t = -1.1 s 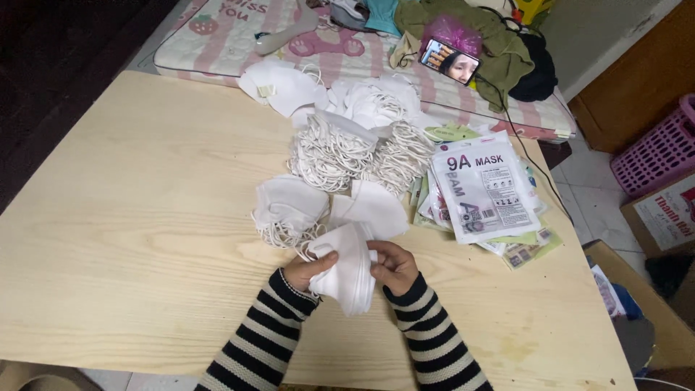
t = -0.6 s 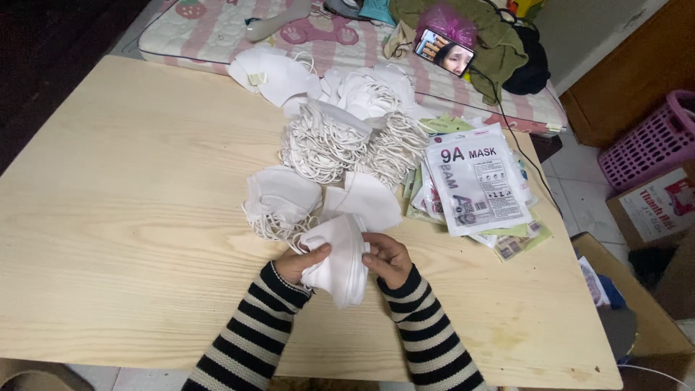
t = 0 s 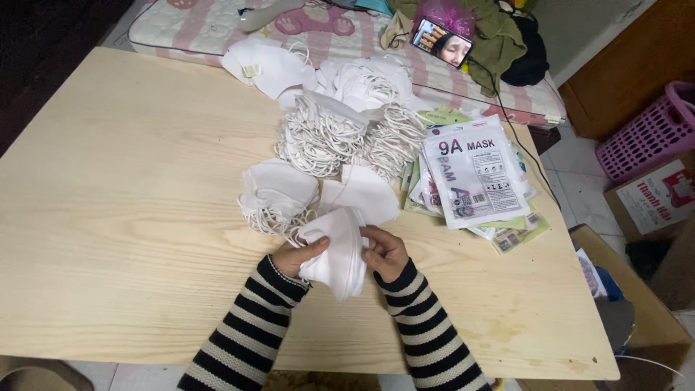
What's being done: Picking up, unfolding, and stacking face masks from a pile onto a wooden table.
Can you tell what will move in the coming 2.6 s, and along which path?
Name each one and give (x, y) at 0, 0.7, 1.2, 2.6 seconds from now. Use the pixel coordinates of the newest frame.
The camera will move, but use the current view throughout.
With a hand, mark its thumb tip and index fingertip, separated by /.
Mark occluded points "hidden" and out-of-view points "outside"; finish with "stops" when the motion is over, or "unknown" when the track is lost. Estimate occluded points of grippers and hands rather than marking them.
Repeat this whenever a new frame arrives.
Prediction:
stack of white face masks: (336, 252) (335, 250) (335, 246) (354, 228)
left hand: (334, 237)/(343, 223) (334, 233)/(342, 220) (332, 231)/(340, 216) (347, 263)/(347, 244)
right hand: (364, 249)/(359, 227) (362, 240)/(359, 220) (357, 244)/(363, 211) (369, 238)/(382, 205)

